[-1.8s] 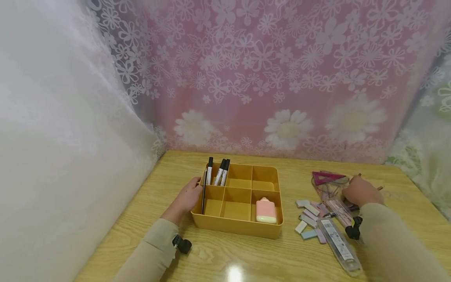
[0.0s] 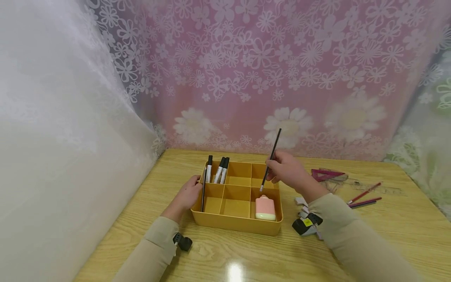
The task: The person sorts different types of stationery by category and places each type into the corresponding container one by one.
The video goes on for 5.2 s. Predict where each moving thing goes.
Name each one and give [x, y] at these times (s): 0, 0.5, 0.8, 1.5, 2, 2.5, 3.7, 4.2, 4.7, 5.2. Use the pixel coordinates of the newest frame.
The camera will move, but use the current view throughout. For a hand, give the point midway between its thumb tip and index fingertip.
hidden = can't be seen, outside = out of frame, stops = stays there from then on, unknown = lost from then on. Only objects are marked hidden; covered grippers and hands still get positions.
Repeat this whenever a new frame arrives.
black pencil: [271, 160] [233, 166] [224, 170] [222, 191] stops
red striped pencil: [364, 193] [364, 193] [364, 193] [364, 193] [364, 193] [364, 193] [364, 193] [341, 182] [334, 179] [316, 173]
right hand: [271, 162] [233, 168] [225, 172] [228, 171] [240, 167] [277, 167] unknown

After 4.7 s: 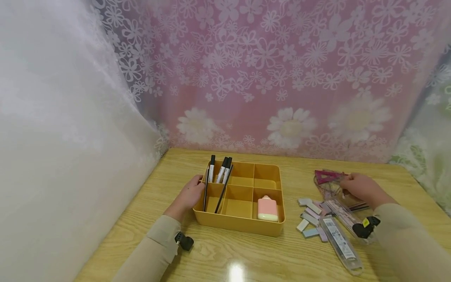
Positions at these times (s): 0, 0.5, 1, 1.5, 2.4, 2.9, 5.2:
red striped pencil: [338, 180] [320, 174] [282, 166] [249, 163] [221, 187] stops
right hand: [346, 190] [321, 176] [285, 171] [248, 171] [230, 169] [235, 162] unknown

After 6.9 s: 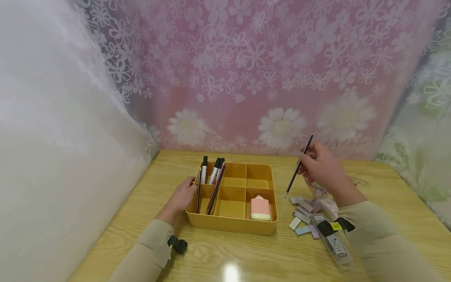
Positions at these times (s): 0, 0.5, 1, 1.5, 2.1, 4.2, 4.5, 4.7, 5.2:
dark striped pencil: [299, 166] [245, 167] [217, 177] [212, 188] stops
red pencil: [343, 194] [343, 194] [343, 194] [343, 194] [343, 194] [340, 195] [343, 188] [345, 184] [301, 164]
right hand: [303, 152] [251, 155] [222, 164] [220, 166] [231, 162] [344, 200] unknown

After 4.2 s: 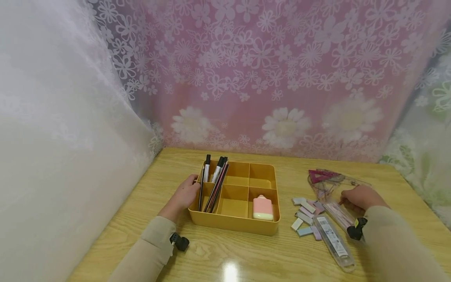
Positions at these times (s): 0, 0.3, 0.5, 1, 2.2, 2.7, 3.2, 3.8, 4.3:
red pencil: [345, 197] [348, 190] [350, 186] [305, 165] [216, 167] [208, 181] [215, 187] stops

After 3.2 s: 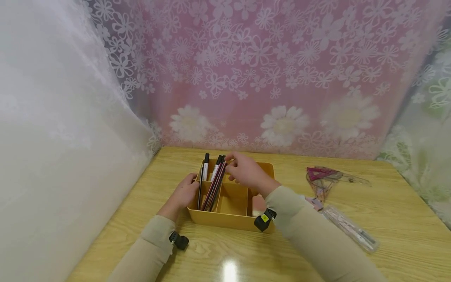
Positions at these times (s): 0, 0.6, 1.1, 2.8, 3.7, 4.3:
clear case with pink compass: [352, 229] [352, 229] [352, 229] hidden [305, 164] [265, 167]
right hand: [230, 163] [283, 165] [321, 190] unknown

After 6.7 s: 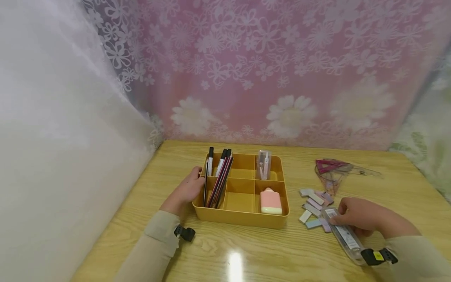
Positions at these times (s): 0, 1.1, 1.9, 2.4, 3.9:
clear compass case with white label: [346, 236] [335, 209] [291, 160] [273, 163] [264, 164]
right hand: [337, 217] [345, 212] [303, 145] [278, 149] [309, 162]

